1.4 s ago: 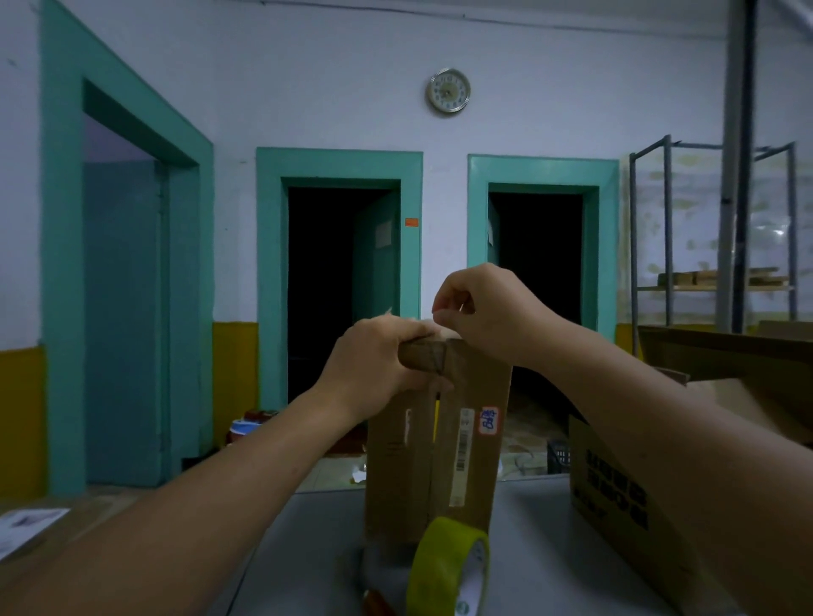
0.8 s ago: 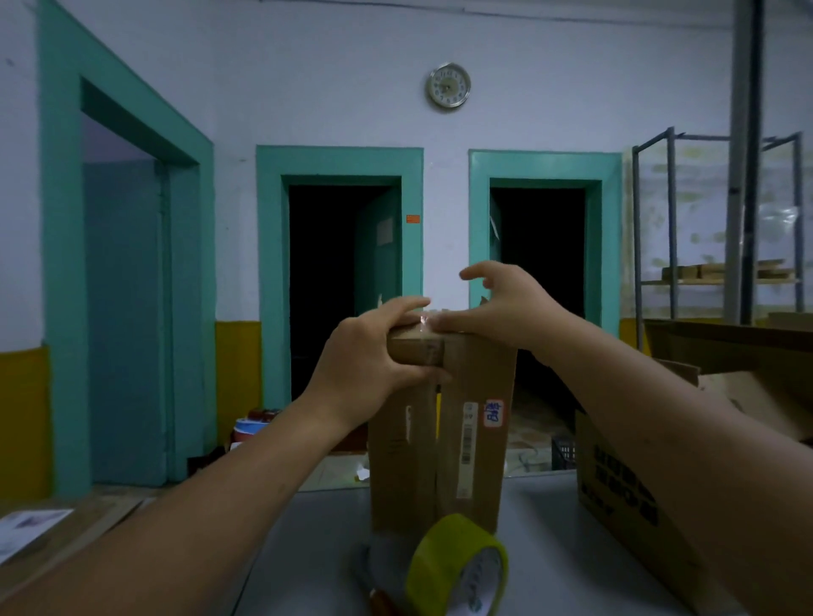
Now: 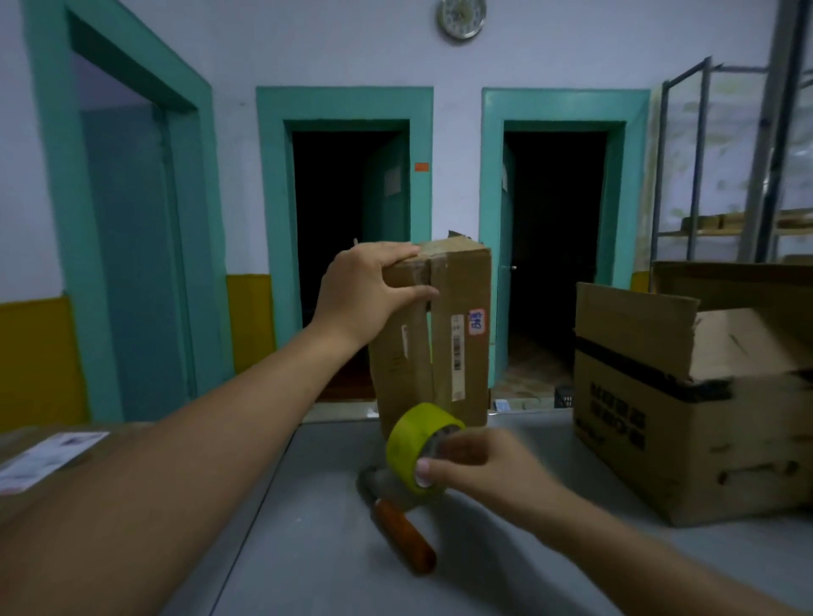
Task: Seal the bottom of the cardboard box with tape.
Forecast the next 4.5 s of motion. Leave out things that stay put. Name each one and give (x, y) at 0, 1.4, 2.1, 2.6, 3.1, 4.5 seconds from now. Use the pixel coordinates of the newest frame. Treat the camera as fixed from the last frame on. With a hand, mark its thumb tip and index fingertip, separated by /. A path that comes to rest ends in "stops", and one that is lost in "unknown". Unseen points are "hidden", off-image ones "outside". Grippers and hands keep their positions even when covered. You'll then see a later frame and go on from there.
small cardboard box with barcode label: (432, 340) (340, 413) (346, 410) (349, 410) (337, 408) (344, 410)
yellow tape roll: (426, 448) (416, 462) (448, 428) (459, 412) (446, 420) (430, 417)
left hand: (434, 287)/(416, 239) (269, 468)/(265, 343) (356, 381)/(351, 349) (362, 411)/(357, 347) (321, 422)/(345, 354) (409, 432)/(401, 378)
right hand: (417, 465)/(428, 461) (409, 485)/(400, 443) (438, 438)/(439, 418) (434, 407)/(452, 387) (421, 425)/(434, 402) (404, 434)/(435, 415)

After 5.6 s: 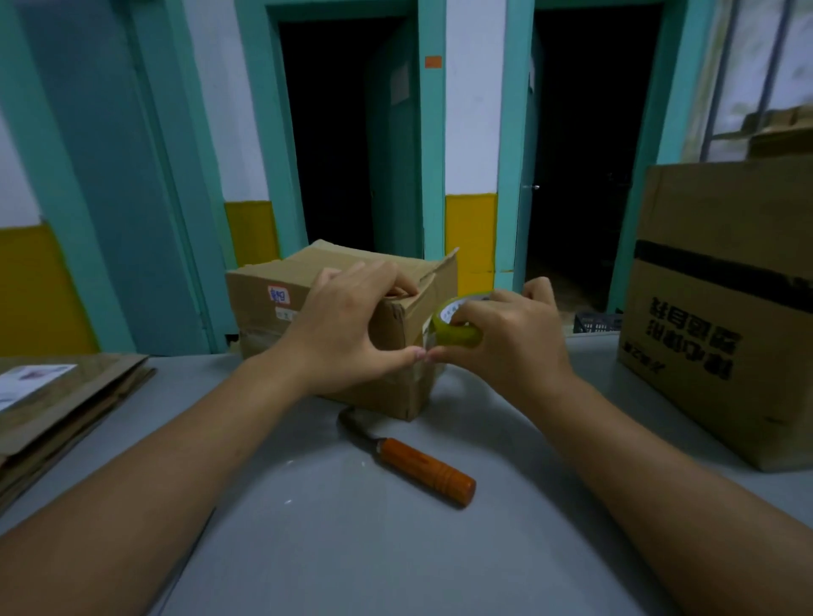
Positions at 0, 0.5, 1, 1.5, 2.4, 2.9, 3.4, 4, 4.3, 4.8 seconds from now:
small cardboard box with barcode label: (340, 328) (356, 343) (375, 350) (366, 359) stops
curved knife with orange wooden handle: (406, 461) (406, 461) (406, 461) (406, 461) (527, 364) (481, 402) (479, 420) (473, 419) (458, 414) (482, 396)
left hand: (427, 349)/(415, 293) (466, 276)/(455, 243) (448, 315)/(453, 262) (451, 305)/(444, 306) (455, 310)/(448, 309) (454, 310)/(446, 309) (458, 310)/(448, 310) stops
right hand: (429, 351)/(463, 326) (431, 352)/(461, 321) (433, 352)/(455, 322) (434, 363)/(461, 354) (555, 384)/(550, 397) (479, 425)/(505, 441) (480, 440)/(498, 463) (467, 432)/(496, 467) (447, 405)/(498, 455) (461, 372)/(498, 417)

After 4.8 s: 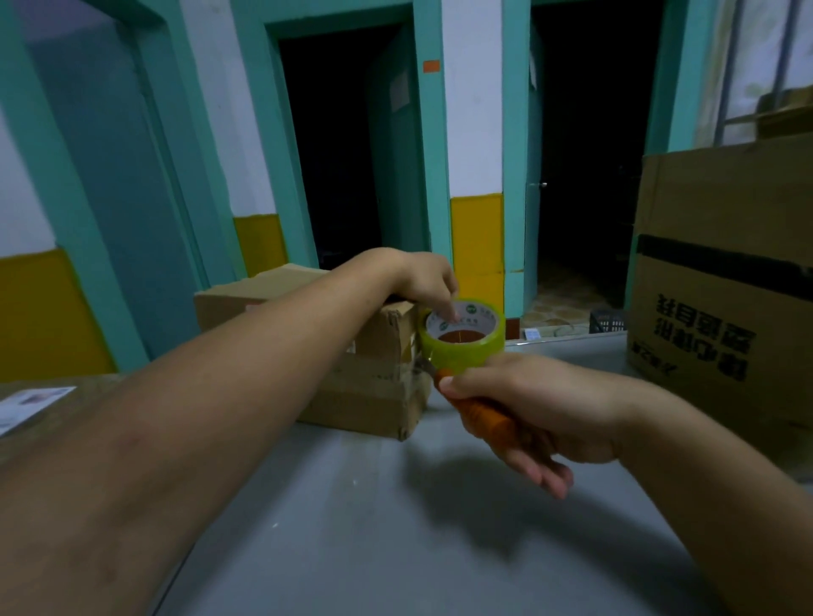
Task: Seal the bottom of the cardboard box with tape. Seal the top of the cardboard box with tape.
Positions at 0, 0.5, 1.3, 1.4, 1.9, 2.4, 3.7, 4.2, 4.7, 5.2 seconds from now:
small cardboard box with barcode label: (349, 376) (354, 376) (355, 380) (357, 379) (361, 376) (307, 332) stops
yellow tape roll: (464, 335) (465, 333) (466, 329) (466, 331) (464, 336) (530, 384) (546, 397) (507, 313) (414, 393) (410, 433)
curved knife with orange wooden handle: (473, 409) (508, 484) (508, 507) stops
left hand: (459, 317)/(443, 317) (457, 312)/(446, 314) (456, 311)/(445, 310) (458, 312)/(444, 313) (463, 314)/(446, 315) (476, 201)/(456, 211) (143, 276)/(166, 290) (419, 359)/(400, 294) (390, 337)/(411, 320) (396, 375)/(404, 382)
right hand: (448, 385)/(488, 432) (467, 490)/(554, 518) (407, 390)/(406, 385) (410, 397)/(406, 380) (474, 337)/(475, 318) (509, 398)/(530, 393) (483, 357)/(534, 369) (539, 324)/(543, 319) (457, 334)/(448, 328) (424, 352)/(415, 351)

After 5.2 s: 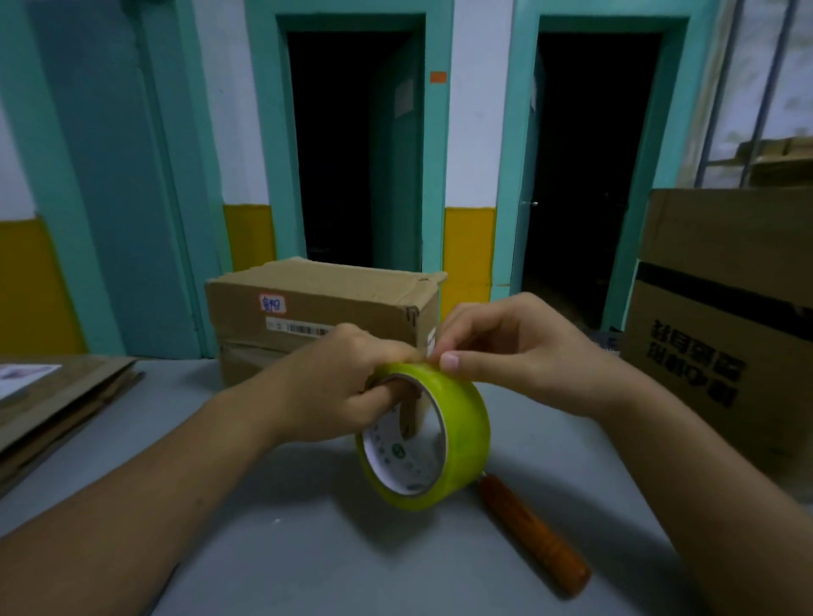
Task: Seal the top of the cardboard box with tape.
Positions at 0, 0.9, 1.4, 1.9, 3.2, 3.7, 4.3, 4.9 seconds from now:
yellow tape roll: (423, 436) (413, 487) (377, 460) (361, 460) (380, 484) (374, 482) (378, 474) (376, 465)
left hand: (412, 378)/(417, 385) (391, 452)/(422, 422) (371, 474)/(371, 470) (396, 425)/(426, 409) (387, 460)/(382, 473) (374, 462)/(356, 479) (383, 462)/(370, 475) (390, 459)/(375, 470)
right hand: (444, 357)/(434, 356) (425, 272)/(414, 291) (439, 194)/(437, 220) (417, 234)/(427, 246) (419, 297)/(433, 309) (416, 292)/(408, 291) (406, 322)/(407, 292) (402, 340)/(402, 286)

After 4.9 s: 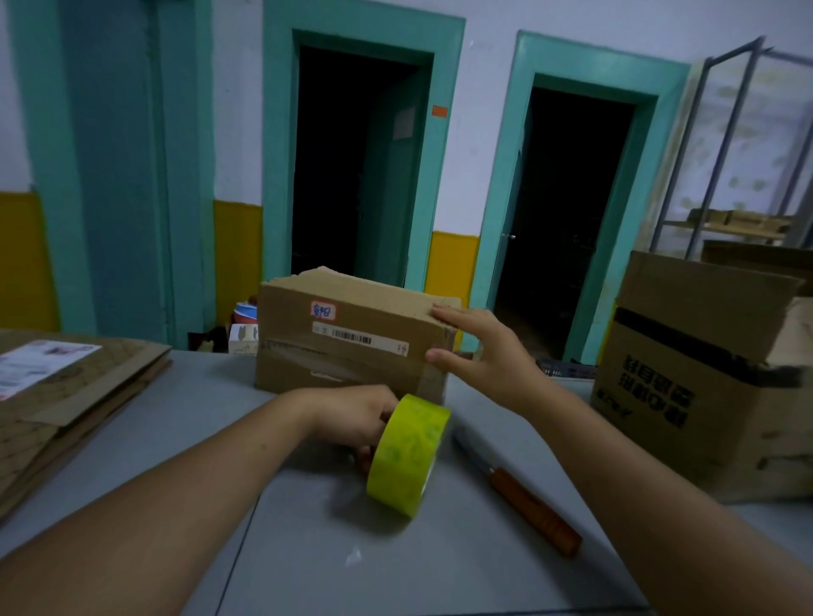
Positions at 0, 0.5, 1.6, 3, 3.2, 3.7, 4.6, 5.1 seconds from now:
small cardboard box with barcode label: (356, 340) (367, 325) (385, 257) (392, 252) (386, 248) (390, 251) (392, 234) (398, 242)
yellow tape roll: (409, 455) (421, 404) (434, 417) (445, 422) (436, 421) (431, 396) (430, 385) (426, 387)
left hand: (419, 451)/(410, 458) (426, 412)/(437, 402) (433, 443)/(462, 378) (439, 439)/(463, 371) (423, 431)/(452, 389) (434, 392)/(454, 361) (439, 371)/(439, 377) (431, 387)/(431, 391)
right hand: (433, 352)/(434, 307) (447, 296)/(447, 286) (496, 231)/(483, 238) (509, 235)/(495, 241) (508, 234)/(493, 239) (513, 235)/(500, 247) (520, 230)/(506, 239) (523, 239)/(512, 247)

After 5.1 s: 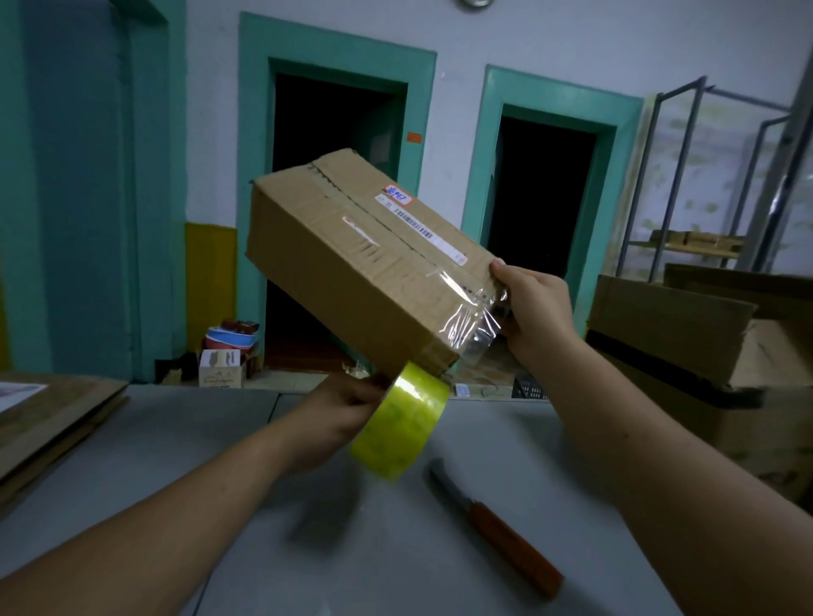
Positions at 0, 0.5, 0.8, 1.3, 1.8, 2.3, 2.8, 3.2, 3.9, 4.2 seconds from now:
small cardboard box with barcode label: (371, 269) (347, 336) (333, 348) (305, 354) (306, 354) (302, 354) (303, 355) (307, 357) stops
yellow tape roll: (400, 420) (400, 449) (411, 434) (411, 434) (411, 434) (411, 434) (411, 434) (429, 438) stops
curved knife with orange wooden handle: (495, 531) (495, 531) (495, 531) (495, 531) (553, 374) (468, 373) (462, 373) (466, 376) (476, 376) (472, 376)
left hand: (405, 420)/(406, 424) (384, 441)/(356, 454) (396, 392)/(373, 340) (408, 393)/(403, 327) (417, 392)/(401, 329) (416, 388)/(410, 322) (420, 392)/(414, 327) (430, 403)/(423, 329) (427, 397)/(423, 330) (423, 395)/(422, 331)
right hand: (494, 266)/(483, 274) (441, 298)/(449, 311) (425, 301)/(429, 317) (458, 426)/(493, 458) (570, 406)/(558, 405) (492, 391)/(475, 373) (485, 388)/(471, 377) (486, 391)/(469, 377) (499, 390)/(480, 376) (495, 389)/(476, 373)

